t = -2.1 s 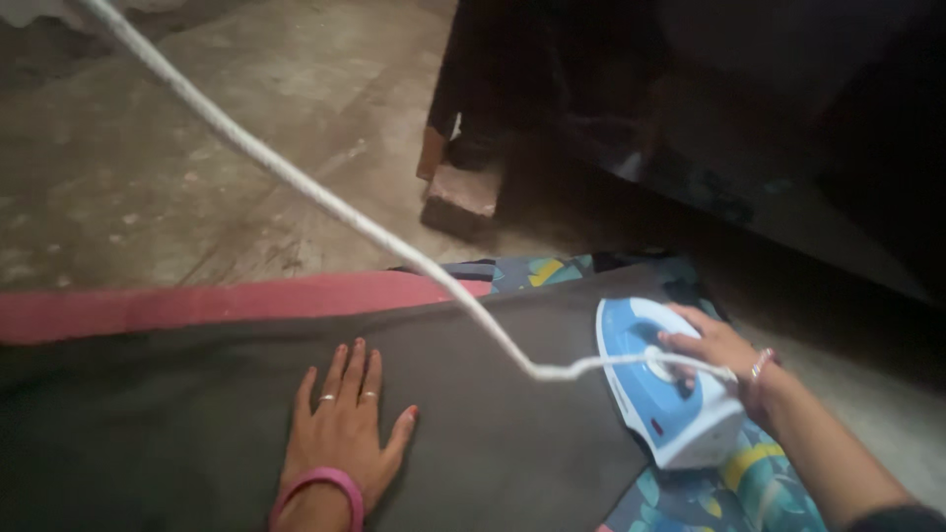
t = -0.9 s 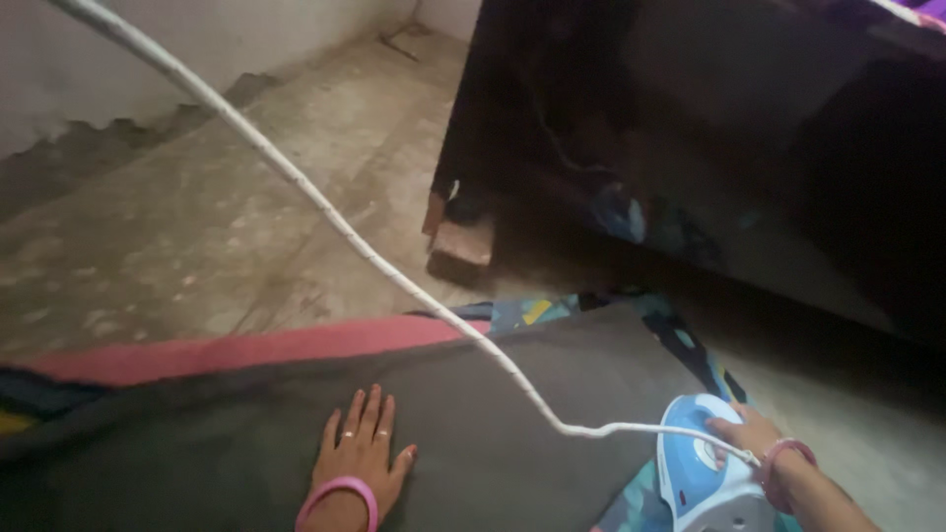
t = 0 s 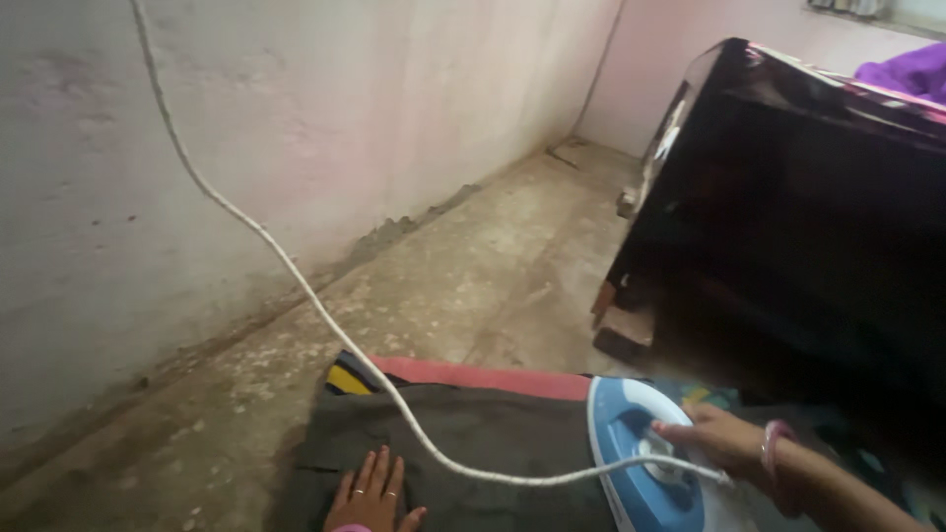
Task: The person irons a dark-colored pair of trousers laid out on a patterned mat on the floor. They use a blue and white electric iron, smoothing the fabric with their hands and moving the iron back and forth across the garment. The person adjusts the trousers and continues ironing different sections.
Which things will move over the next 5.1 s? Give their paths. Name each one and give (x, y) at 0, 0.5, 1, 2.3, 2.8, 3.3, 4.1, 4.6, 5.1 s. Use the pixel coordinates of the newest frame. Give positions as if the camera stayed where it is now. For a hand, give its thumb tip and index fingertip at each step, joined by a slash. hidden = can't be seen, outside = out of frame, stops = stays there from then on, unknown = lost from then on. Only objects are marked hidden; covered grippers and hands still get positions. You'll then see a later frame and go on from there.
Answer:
blue and white electric iron: (646, 455) (571, 379) (524, 308) (476, 292) (482, 294) (480, 302) stops
dark grey trousers: (517, 480) (517, 480) (517, 480) (517, 480) (517, 480) (517, 480) (549, 529) (547, 517) outside
left hand: (421, 513)/(395, 459) (413, 523)/(381, 466) (407, 506)/(377, 451) (406, 478)/(379, 423) (402, 475)/(381, 423) (393, 459)/(388, 427) (406, 401)/(402, 397) (396, 394)/(398, 375) (518, 502)/(545, 495)
right hand: (660, 427)/(667, 440) (577, 369)/(590, 348) (536, 328)/(565, 307) (471, 325)/(501, 314) (486, 339)/(502, 322) (621, 427)/(629, 409) (651, 416)/(647, 410) (617, 403)/(620, 370) (692, 525)/(690, 479)

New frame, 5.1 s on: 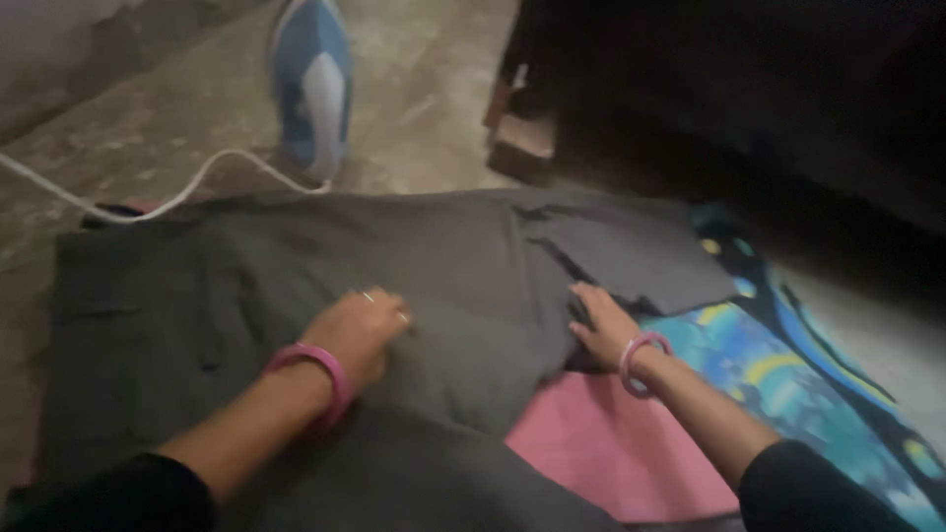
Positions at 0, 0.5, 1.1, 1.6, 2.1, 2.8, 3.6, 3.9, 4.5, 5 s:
dark grey trousers: (436, 377) (449, 419) (498, 430) (507, 425) (455, 404) (442, 365) (476, 373) (461, 369) stops
left hand: (374, 340)/(408, 326) (566, 487)/(566, 482) outside (590, 465)/(556, 441) (560, 428)/(518, 406) (486, 318)/(483, 314) (491, 350)/(525, 327) (404, 375)/(414, 333) (381, 457)/(390, 389) (262, 500)/(231, 422)
right hand: (574, 327)/(574, 285) outside/(844, 515) outside outside/(887, 524) outside outside unknown

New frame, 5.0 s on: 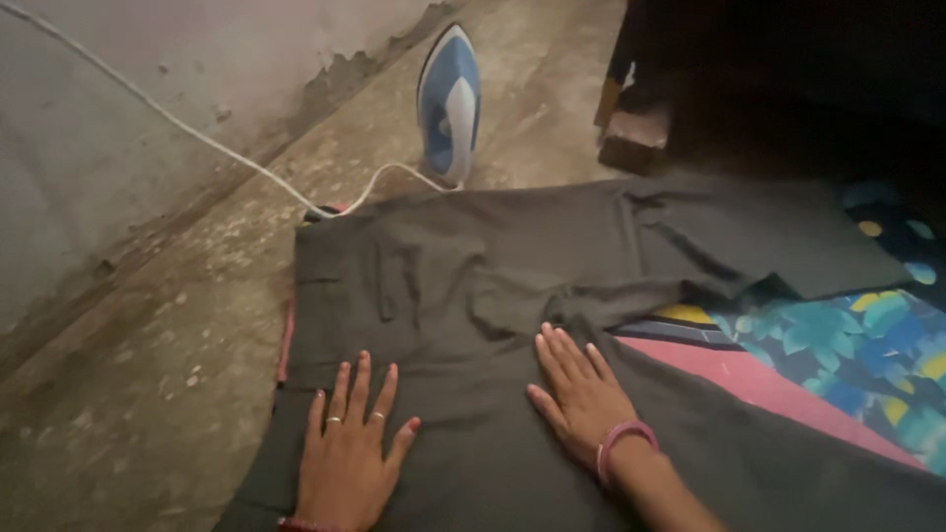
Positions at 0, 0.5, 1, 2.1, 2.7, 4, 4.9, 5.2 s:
left hand: (412, 423)/(389, 363) (448, 462)/(430, 396) (517, 456)/(500, 386) (713, 420)/(710, 365) (602, 351)/(593, 295) outside/(702, 495) (410, 463)/(377, 386) (531, 472)/(517, 401)
right hand: (530, 392)/(539, 337) (473, 473)/(504, 410) (676, 453)/(707, 402) (696, 442)/(716, 394) outside outside outside outside/(638, 475)

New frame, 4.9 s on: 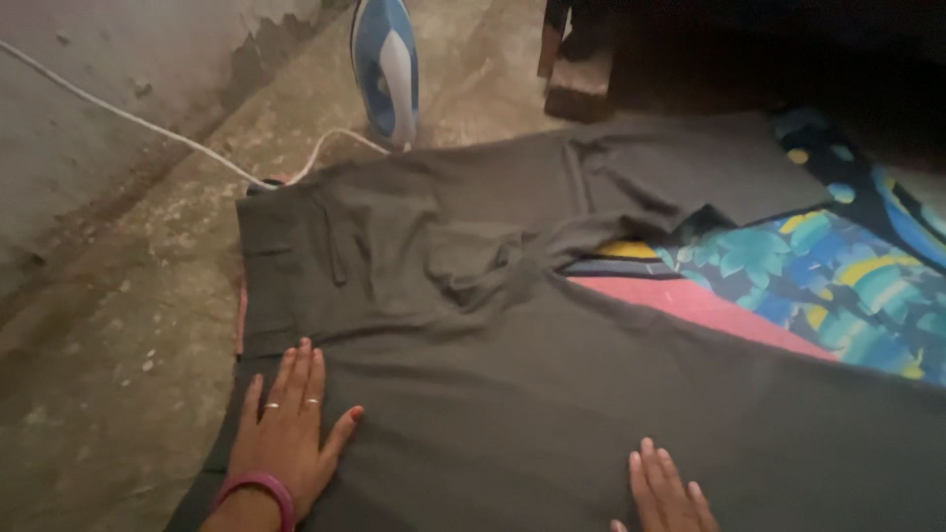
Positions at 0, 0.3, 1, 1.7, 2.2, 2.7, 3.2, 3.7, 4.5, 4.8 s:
left hand: (359, 413)/(320, 345) (477, 410)/(459, 346) (572, 352)/(572, 300) (570, 320)/(548, 265) (662, 356)/(648, 303) (575, 323)/(562, 264) (565, 323)/(552, 263) (572, 319)/(557, 260) (574, 491)/(560, 423) (472, 460)/(445, 390)
right hand: (625, 506)/(641, 459) (561, 466)/(582, 404) (618, 368)/(641, 320) (746, 380)/(786, 348) (741, 389)/(768, 346) outside (768, 491)/(799, 430) outside (603, 514)/(639, 446) (625, 512)/(655, 443)

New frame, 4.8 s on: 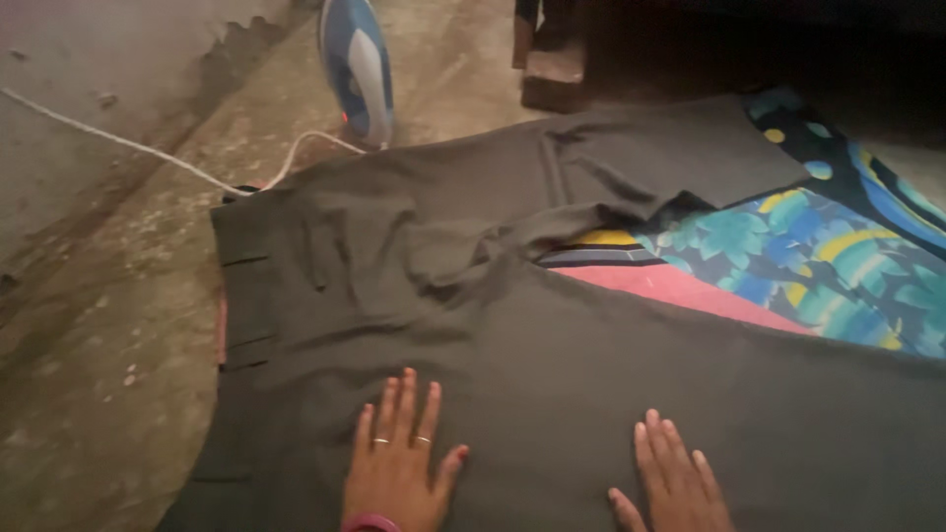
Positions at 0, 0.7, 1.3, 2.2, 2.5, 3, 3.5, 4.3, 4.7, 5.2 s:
dark grey trousers: (510, 288) (510, 288) (510, 288) (510, 288) (510, 288) (510, 288) (510, 288) (502, 279) stops
left hand: (460, 448)/(429, 381) (273, 378)/(263, 348) (372, 397)/(371, 338) (340, 343)/(307, 294) (319, 351)/(279, 306) (405, 420)/(365, 357) (570, 349)/(552, 298) (595, 295)/(582, 285) (559, 269)/(556, 257) (585, 329)/(570, 268)
right hand: (615, 492)/(640, 422) (622, 452)/(635, 412) (598, 477)/(608, 431) (572, 356)/(598, 302) (633, 355)/(667, 309) (613, 422)/(641, 362) (618, 370)/(642, 318) (731, 319)/(737, 320) (752, 310)/(758, 304) (719, 365)/(741, 325)

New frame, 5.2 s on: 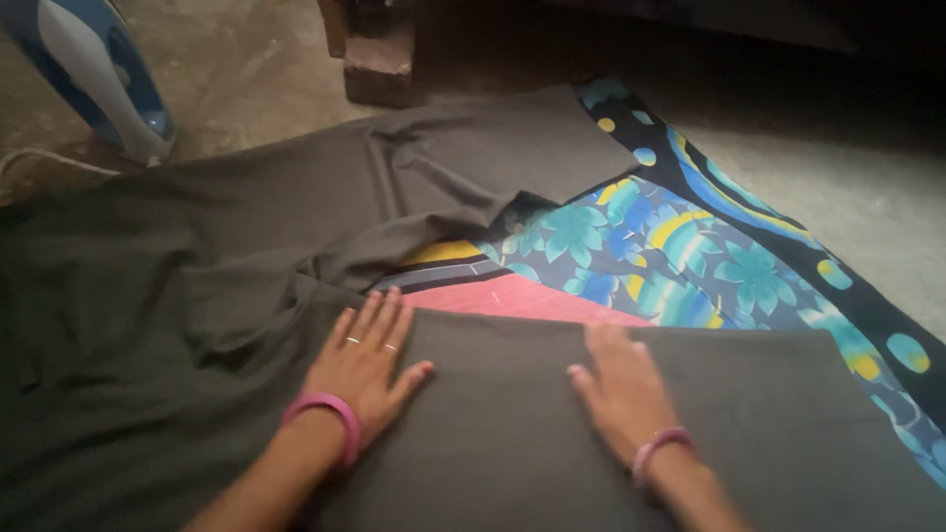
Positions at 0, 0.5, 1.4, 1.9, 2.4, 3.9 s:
left hand: (429, 369)/(408, 298) (376, 345)/(345, 276) (385, 434)/(352, 361) (428, 417)/(398, 348) (399, 362)/(383, 300) (65, 523)/(42, 445)
right hand: (579, 375)/(596, 327) (755, 351)/(786, 326) (764, 473)/(793, 422) (699, 462)/(725, 402) (559, 383)/(579, 331) (287, 500)/(294, 447)

